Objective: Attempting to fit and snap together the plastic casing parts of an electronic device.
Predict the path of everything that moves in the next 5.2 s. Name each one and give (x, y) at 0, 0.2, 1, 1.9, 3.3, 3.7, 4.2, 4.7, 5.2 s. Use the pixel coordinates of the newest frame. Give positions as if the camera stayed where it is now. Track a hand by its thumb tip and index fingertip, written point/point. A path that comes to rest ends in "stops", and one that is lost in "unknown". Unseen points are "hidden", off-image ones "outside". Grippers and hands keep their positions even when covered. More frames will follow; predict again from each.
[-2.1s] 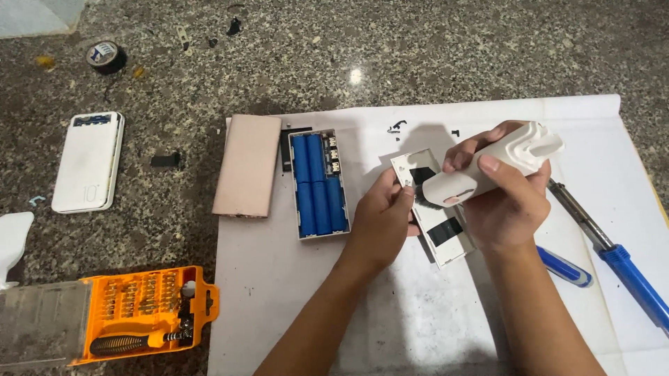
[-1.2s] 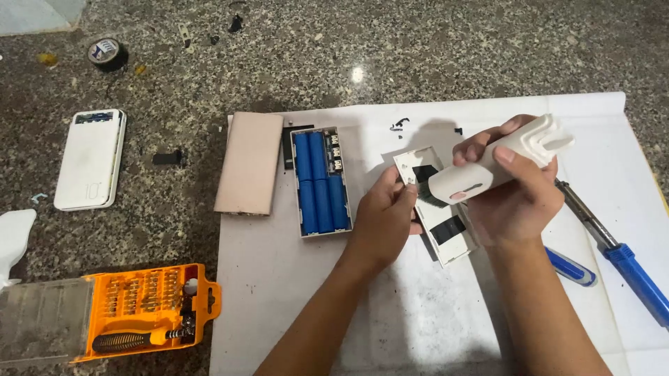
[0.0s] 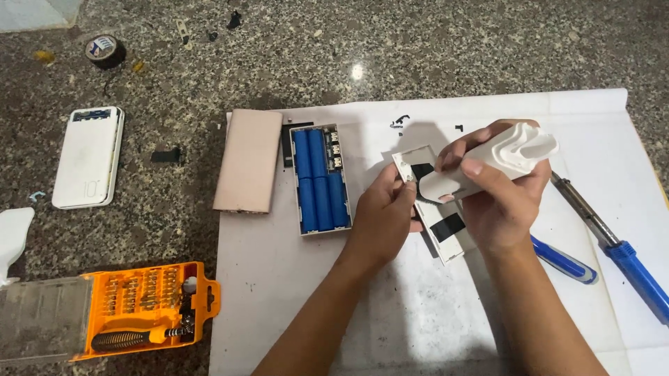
white cleaning brush with black bristles: (485, 165) (485, 165) (485, 165) (482, 166) (473, 168) (486, 162) (495, 160) (498, 159) (493, 160)
left hand: (412, 182)/(422, 182) (411, 184)/(425, 179) (411, 183)/(424, 182) (411, 181)/(421, 182) (411, 184)/(396, 165) (412, 186)/(397, 167) (413, 184)/(422, 186) (413, 184)/(424, 183) (412, 185)/(422, 178)
right hand: (468, 165)/(493, 138) (468, 163)/(491, 138) (463, 164)/(486, 140) (452, 168)/(482, 143) (434, 174)/(464, 138) (458, 155)/(476, 136) (478, 151)/(491, 135) (481, 151)/(495, 134) (475, 152)/(489, 134)

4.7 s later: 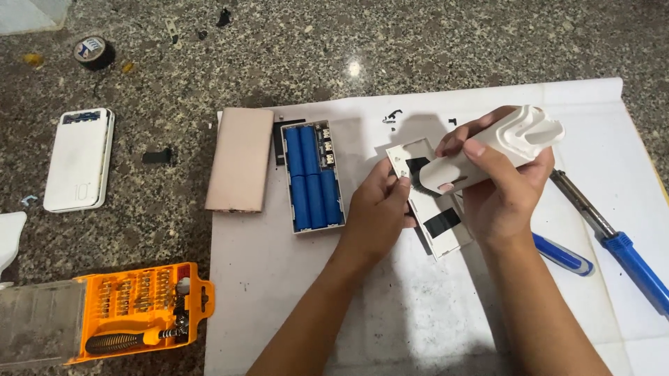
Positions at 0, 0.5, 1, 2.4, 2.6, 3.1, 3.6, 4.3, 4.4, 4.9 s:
white cleaning brush with black bristles: (488, 151) (483, 152) (487, 151) (487, 151) (486, 151) (486, 151) (481, 153) (471, 160) stops
right hand: (470, 144)/(484, 126) (465, 145)/(479, 126) (478, 139)/(490, 123) (477, 142)/(489, 124) (474, 143)/(486, 125) (467, 144)/(481, 128) (461, 147)/(475, 129) (438, 161)/(467, 137) stops

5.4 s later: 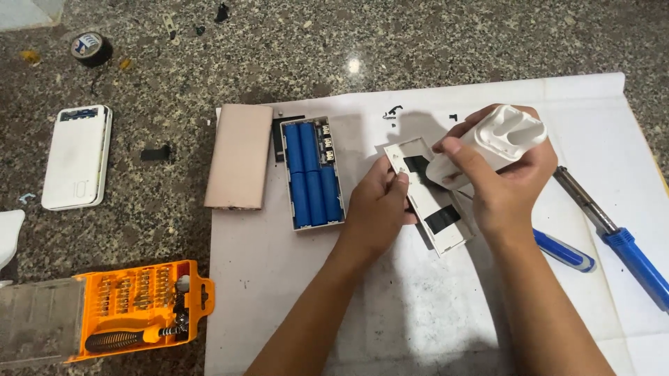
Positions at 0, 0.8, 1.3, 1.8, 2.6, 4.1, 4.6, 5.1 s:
white cleaning brush with black bristles: (485, 147) (482, 142) (485, 158) (520, 140) (498, 141) (471, 138) (462, 135) (466, 135)
left hand: (403, 175)/(415, 176) (406, 178)/(412, 186) (405, 178)/(417, 173) (404, 177)/(415, 173) (406, 177)/(412, 157) (402, 175)/(392, 156) stops
right hand: (445, 139)/(475, 130) (465, 116)/(480, 132) (467, 129)/(482, 141) (530, 105)/(545, 114) (501, 116)/(503, 110) (451, 124)/(466, 117) (431, 138)/(454, 127) (462, 127)/(481, 122)

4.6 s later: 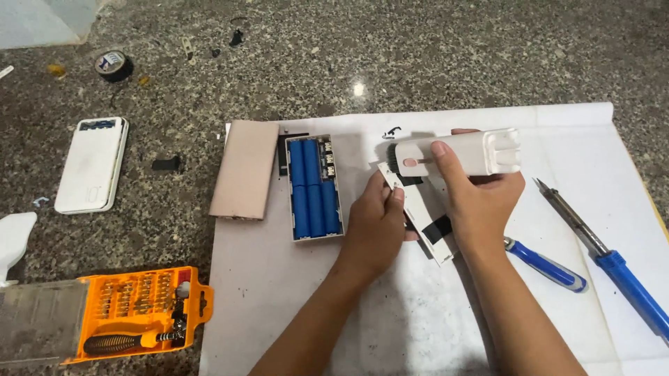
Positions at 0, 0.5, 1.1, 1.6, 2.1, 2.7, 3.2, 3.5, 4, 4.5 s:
right hand: (426, 156)/(448, 148) (456, 147)/(474, 144) (465, 140)/(481, 139) (463, 145)/(485, 141) (462, 145)/(481, 142) (465, 143)/(485, 137) (447, 149)/(469, 137) (445, 153)/(468, 143) (450, 153)/(473, 139) (455, 150)/(474, 135)

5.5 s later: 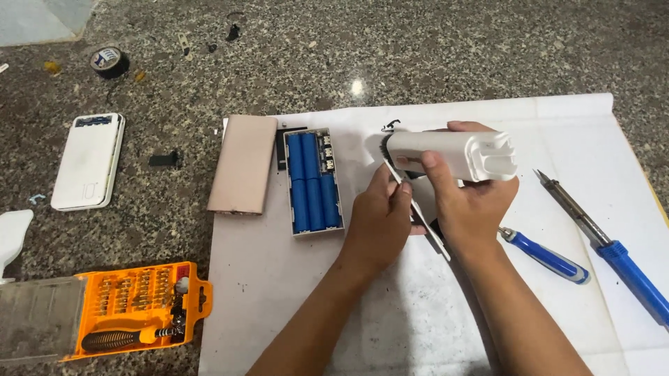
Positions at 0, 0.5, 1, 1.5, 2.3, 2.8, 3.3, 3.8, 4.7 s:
white plastic casing cover with black pads: (419, 207) (421, 204) (422, 204) (421, 200) (419, 188) (419, 190) (420, 191) (421, 190) (426, 193)
white cleaning brush with black bristles: (450, 155) (459, 148) (466, 148) (459, 152) (488, 161) (466, 165) (488, 161) (473, 172) (469, 145)
left hand: (407, 186)/(393, 166) (407, 187)/(393, 168) (408, 186)/(390, 165) (406, 184)/(390, 164) (396, 178)/(377, 163) (401, 182)/(384, 162) (399, 181)/(400, 164) (399, 181)/(405, 170) (405, 182)/(386, 164)
right hand: (430, 152)/(459, 127) (437, 148)/(466, 126) (449, 134)/(475, 133) (443, 145)/(466, 139) (461, 143)/(493, 152) (448, 151)/(469, 159) (468, 141)/(493, 153) (450, 155)/(464, 166) (444, 143)/(464, 135)

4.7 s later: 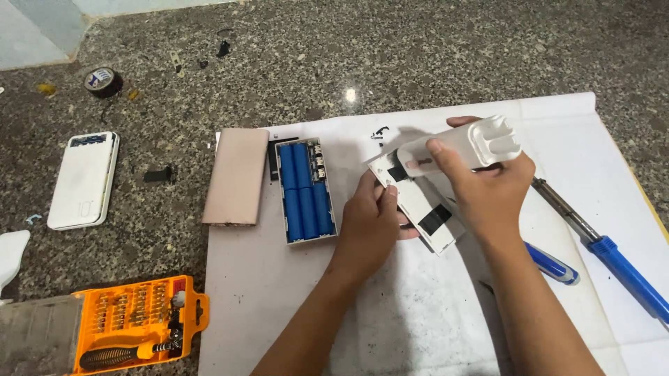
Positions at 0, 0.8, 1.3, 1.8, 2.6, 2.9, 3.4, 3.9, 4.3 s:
white cleaning brush with black bristles: (455, 149) (436, 153) (435, 149) (435, 150) (430, 152) (434, 151) (551, 122) (524, 124) (461, 157)
left hand: (395, 188)/(377, 171) (393, 186)/(375, 169) (394, 185)/(375, 170) (393, 187)/(374, 172) (391, 186)/(373, 171) (393, 187)/(375, 170) (390, 189)/(398, 169) (384, 182)/(371, 157) (381, 184)/(371, 163)
right hand: (430, 148)/(450, 139) (411, 159)/(432, 142) (410, 154)/(432, 135) (408, 155)/(432, 134) (402, 162)/(427, 134) (408, 162)/(432, 135) (531, 122)/(568, 98) (533, 109)/(574, 98) (449, 147)/(459, 124)

